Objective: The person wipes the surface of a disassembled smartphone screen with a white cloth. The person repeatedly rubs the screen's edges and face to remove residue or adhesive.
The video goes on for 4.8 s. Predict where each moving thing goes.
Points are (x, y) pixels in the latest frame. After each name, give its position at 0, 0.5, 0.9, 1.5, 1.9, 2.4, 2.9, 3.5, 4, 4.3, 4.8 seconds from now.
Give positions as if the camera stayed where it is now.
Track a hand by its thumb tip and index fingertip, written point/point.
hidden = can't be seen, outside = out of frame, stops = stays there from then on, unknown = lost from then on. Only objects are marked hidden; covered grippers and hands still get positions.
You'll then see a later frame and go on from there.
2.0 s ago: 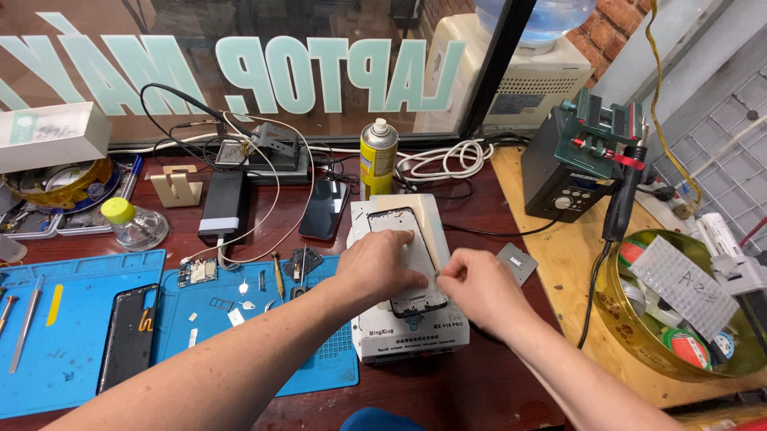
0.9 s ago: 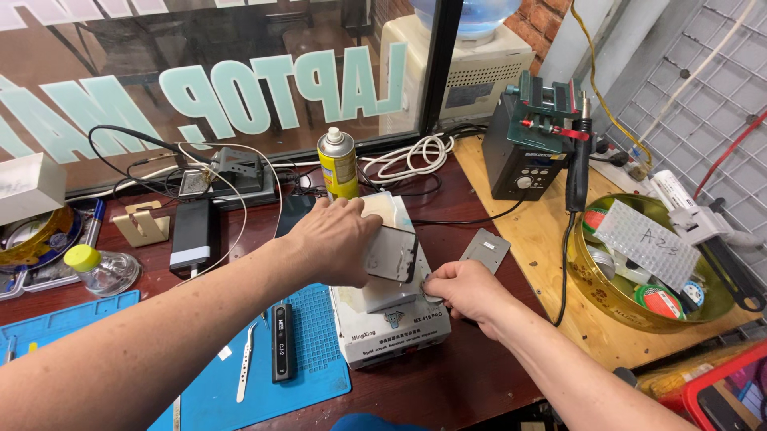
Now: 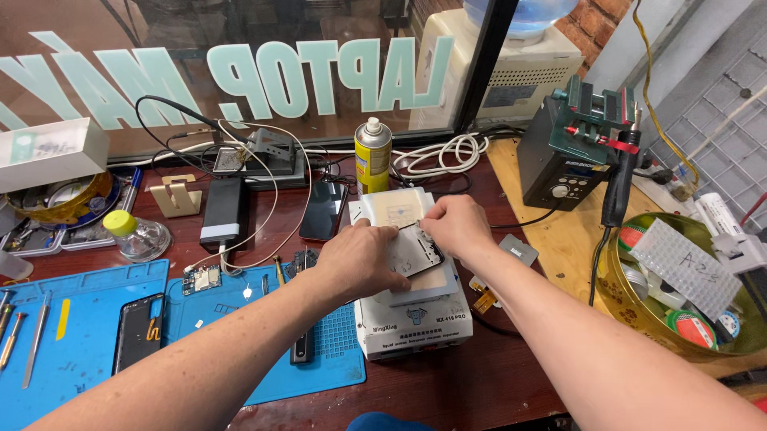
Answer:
smartphone screen frame with black edges: (400, 254) (403, 253) (402, 255) (405, 243) (438, 246) (450, 219) (411, 258) (410, 261) stops
small white cloth: (423, 226) (429, 237) (442, 231) (528, 258) (549, 302) hidden hidden hidden hidden hidden hidden
left hand: (402, 293)/(394, 238) (402, 292)/(395, 239) (402, 292)/(395, 238) (405, 274)/(397, 212) (415, 266)/(431, 227) (443, 221)/(392, 145) (396, 227)/(400, 217) (403, 223)/(405, 216) stops
right hand: (424, 227)/(431, 226) (427, 231)/(433, 230) (439, 230)/(446, 222) (526, 249)/(526, 251) (539, 245)/(532, 251) (465, 233)/(455, 226) (423, 208)/(423, 183) (426, 204)/(420, 199) (422, 205)/(420, 202) (425, 204)/(422, 202) (419, 204)/(420, 204)

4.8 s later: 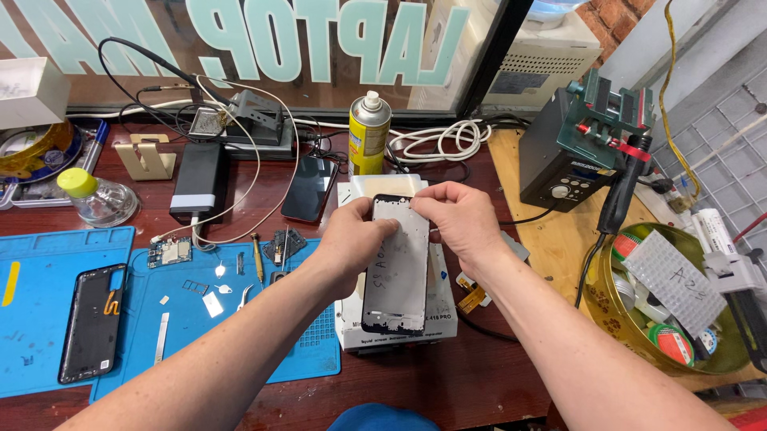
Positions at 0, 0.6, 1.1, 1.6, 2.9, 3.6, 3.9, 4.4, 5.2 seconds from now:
left hand: (397, 224)/(397, 214) (392, 223)/(377, 206) (395, 204)/(393, 198) (395, 203)/(391, 203) (385, 197)/(383, 198) (384, 201)/(383, 200) (385, 200)/(383, 201) stops
right hand: (415, 201)/(416, 201) (409, 201)/(412, 201) (406, 202)/(410, 200) (404, 202)/(407, 201) stops

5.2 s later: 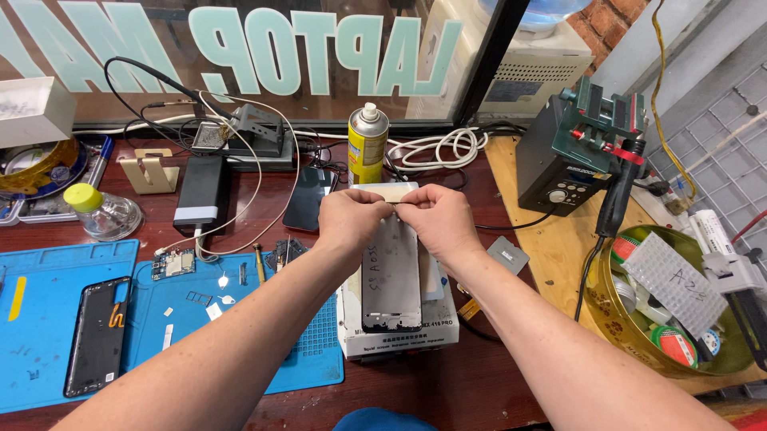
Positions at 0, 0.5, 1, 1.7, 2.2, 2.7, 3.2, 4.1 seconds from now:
smartphone screen frame with black edges: (391, 266) (394, 265) (397, 259) (405, 255) (404, 249) stops
tiny thin black strip: hidden hidden hidden hidden hidden (379, 164) (363, 170) (371, 160)
left hand: (389, 210)/(384, 209) (377, 215)/(369, 206) (377, 227)/(377, 224) (342, 219)/(341, 223) (347, 210)/(340, 216) (341, 179)/(343, 187) (357, 172)/(359, 182) (358, 172)/(360, 182)
right hand: (400, 208)/(402, 205) (415, 204)/(413, 202) (426, 196)/(425, 193) (421, 227)/(421, 226) (427, 219)/(434, 225) (389, 175)/(386, 166) (368, 159)/(366, 142) (382, 153)/(376, 143)

